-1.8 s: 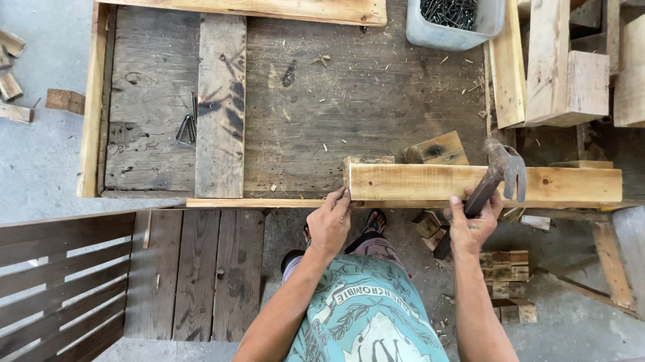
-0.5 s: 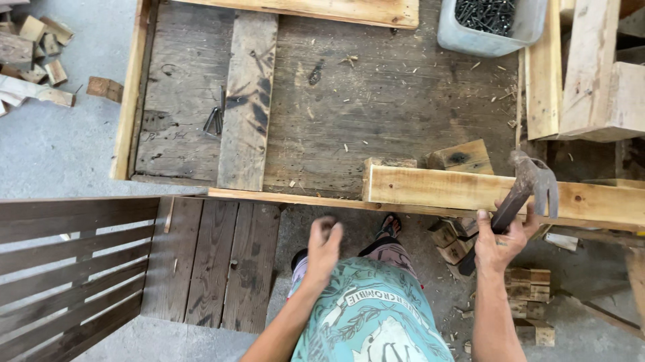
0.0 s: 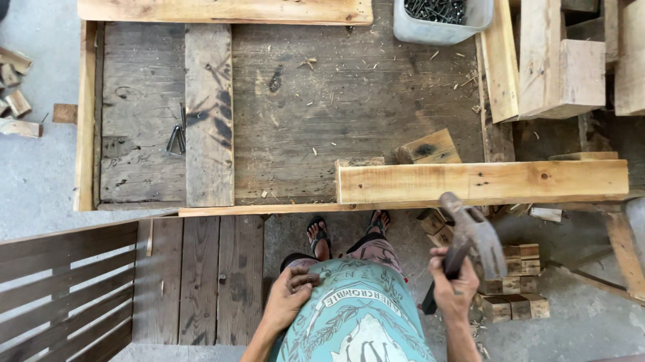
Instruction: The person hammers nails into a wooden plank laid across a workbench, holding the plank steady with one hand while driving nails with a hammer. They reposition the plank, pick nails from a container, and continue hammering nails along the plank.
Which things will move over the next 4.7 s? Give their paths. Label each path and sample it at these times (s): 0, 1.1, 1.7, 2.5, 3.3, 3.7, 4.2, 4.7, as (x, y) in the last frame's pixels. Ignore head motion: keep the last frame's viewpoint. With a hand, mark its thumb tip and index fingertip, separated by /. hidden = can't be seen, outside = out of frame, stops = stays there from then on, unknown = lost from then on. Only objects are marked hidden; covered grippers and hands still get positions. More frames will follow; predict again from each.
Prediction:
claw hammer with dark handle: (461, 244) (426, 264) (430, 259) (431, 233) (441, 243) (440, 242) (411, 243) (422, 251)
small steel nail: hidden (336, 198) (370, 185) (372, 190) stops
left hand: (308, 289)/(307, 271) (337, 192)/(338, 190) (372, 189)/(369, 184) (368, 197)/(373, 187) (348, 212)/(360, 162) stops
right hand: (435, 260)/(441, 252) (407, 279)/(414, 269) (411, 278)/(418, 263) (418, 256)/(432, 235) (424, 264)/(439, 243) (423, 266)/(437, 243) (400, 261)/(410, 242) (408, 268)/(422, 248)

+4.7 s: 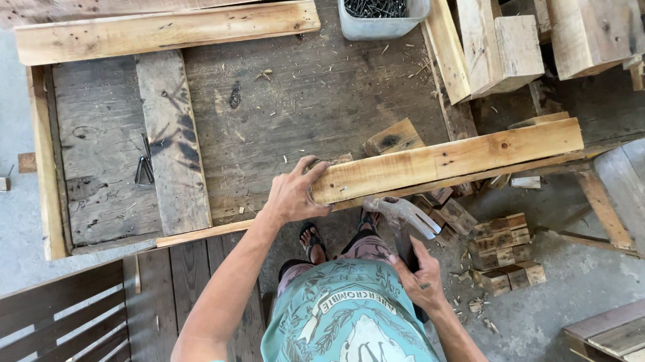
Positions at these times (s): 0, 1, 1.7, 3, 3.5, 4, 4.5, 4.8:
claw hammer with dark handle: (403, 239) (410, 204) (453, 226) (399, 245) (418, 235) (427, 241) (449, 220) (441, 205)
long pale wooden plank with end blocks: (447, 160) (443, 162) (428, 166) (436, 162) stops
left hand: (326, 210)/(327, 163) (326, 212)/(324, 162) (322, 217)/(300, 161) (309, 176)/(310, 158) (312, 175)/(311, 161) (332, 216)/(297, 161) (332, 199)/(294, 176) (323, 196)/(303, 184)
right hand: (393, 258)/(403, 237) (402, 236)/(413, 227) (439, 257)/(447, 246) (394, 229)/(386, 231) (422, 244)/(410, 248) (431, 257)/(420, 256) (440, 247)/(438, 236) (427, 222)/(434, 217)

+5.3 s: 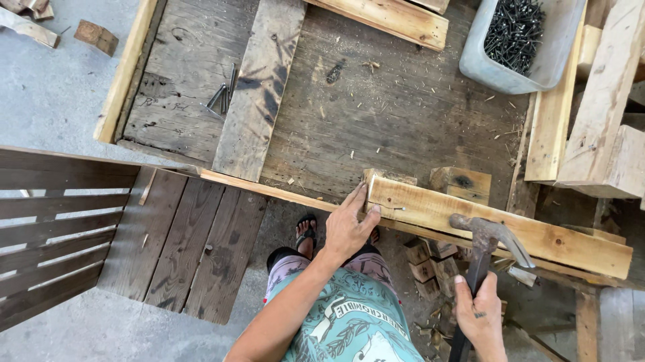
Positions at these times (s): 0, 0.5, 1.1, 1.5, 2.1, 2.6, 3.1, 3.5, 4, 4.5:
claw hammer with dark handle: (479, 266) (482, 267) (484, 266) (478, 269) (477, 274) (439, 258) (441, 253) (439, 265) (422, 249) (422, 247)
left hand: (378, 210)/(363, 186) (380, 206)/(365, 186) (361, 181)/(358, 166) (392, 183)/(383, 166) (391, 178)/(385, 169) stops
right hand: (458, 279)/(471, 285) (461, 279)/(467, 277) (462, 277)/(468, 277) (457, 278)/(464, 277) (451, 285)/(460, 283) (423, 272)/(435, 268) (420, 270)/(436, 265) (411, 270)/(431, 262) (403, 266)/(427, 251) (409, 268)/(419, 261)

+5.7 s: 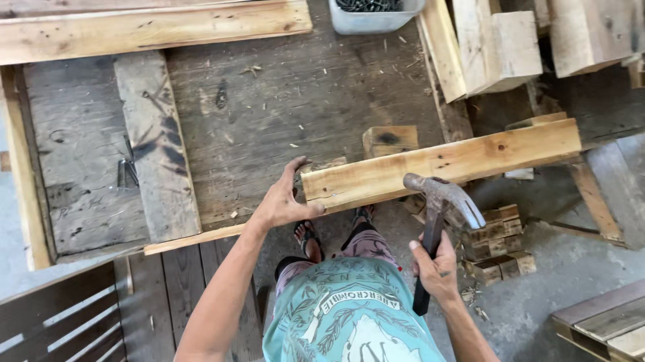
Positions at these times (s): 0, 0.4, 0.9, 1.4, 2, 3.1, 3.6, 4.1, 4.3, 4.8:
claw hammer with dark handle: (434, 221) (426, 192) (375, 131) (389, 149) (506, 144) (497, 164) (438, 198) (407, 183) (379, 155) (356, 154)
long pale wooden plank with end blocks: (441, 165) (443, 164) (443, 163) (442, 162) (426, 164) (450, 161) stops
small steel nail: hidden hidden hidden hidden hidden hidden (291, 183) (321, 161) stops
left hand: (320, 208)/(303, 158) (316, 180)/(305, 161) (316, 180)/(306, 161) (314, 179)/(305, 160) (310, 177)/(305, 160) (265, 191)/(263, 172) (291, 187)/(291, 177) (327, 165)/(323, 165) stops
right hand: (413, 244)/(421, 240) (412, 212)/(414, 203) (374, 153)/(375, 142) (388, 171)/(391, 146) (494, 171)/(507, 144) (478, 181)/(496, 165) (424, 220)/(439, 192) (399, 208)/(405, 174) (374, 176)/(374, 146) (361, 174)/(355, 145)

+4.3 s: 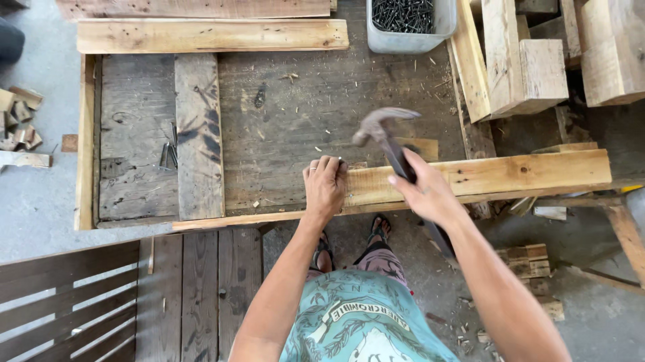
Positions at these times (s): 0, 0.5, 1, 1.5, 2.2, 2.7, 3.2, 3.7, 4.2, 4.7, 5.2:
claw hammer with dark handle: (397, 161) (375, 159) (428, 180) (418, 197) (389, 198) (388, 196) (597, 283) (417, 207) (398, 206) (607, 251) (499, 182)
long pale wooden plank with end blocks: (470, 178) (470, 178) (470, 178) (470, 178) (470, 178) (470, 178) (461, 174) (459, 172) (458, 171) (460, 170) (443, 181)
small steel nail: (341, 160) (341, 161) (352, 169) (352, 172) (350, 175) stops
left hand: (344, 166)/(340, 163) (343, 166)/(340, 163) (352, 177)/(352, 170) (357, 177)/(355, 173) (356, 183)/(356, 177) (357, 181)/(357, 174) (332, 169)/(333, 162) (330, 169)/(333, 161) stops
right hand: (390, 180)/(393, 153) (378, 178)/(376, 151) (416, 199)/(423, 171) (409, 226)/(418, 192) (390, 227)/(400, 190) (390, 229)/(397, 190) (509, 245)/(521, 230) (406, 232)/(416, 220) (390, 228)/(401, 214) (611, 228)/(631, 231) (488, 198)/(507, 183)

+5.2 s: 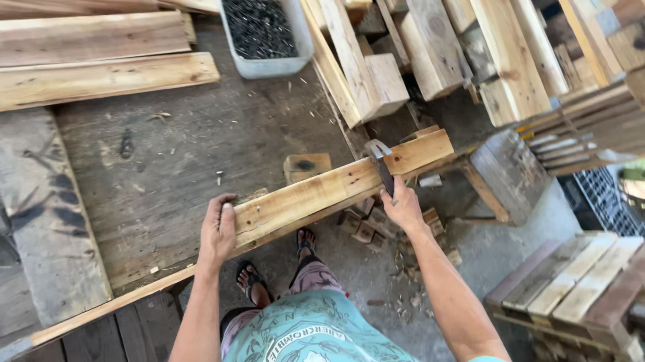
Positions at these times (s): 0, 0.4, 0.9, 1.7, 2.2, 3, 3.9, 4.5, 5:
claw hammer with dark handle: (385, 173) (395, 175) (462, 226) (315, 224) (387, 241) (339, 225) (439, 241) (428, 249) (419, 255)
long pale wooden plank with end blocks: (343, 185) (356, 182) (360, 179) (356, 176) (356, 171) (349, 160) (313, 197) (321, 211) (321, 211)
left hand: (229, 207)/(234, 197) (230, 204)/(233, 195) (233, 204)/(236, 197) (232, 202)/(236, 195) (232, 203)/(238, 197) (235, 199)/(230, 188) (347, 204)/(338, 163) (276, 39)/(277, 32) (274, 58)/(278, 50)
right hand: (381, 189)/(391, 172) (383, 183)/(393, 178) (485, 226)/(484, 207) (308, 249)/(314, 237) (326, 236)/(333, 225) (338, 259)/(345, 254) (431, 266)/(434, 265) unknown

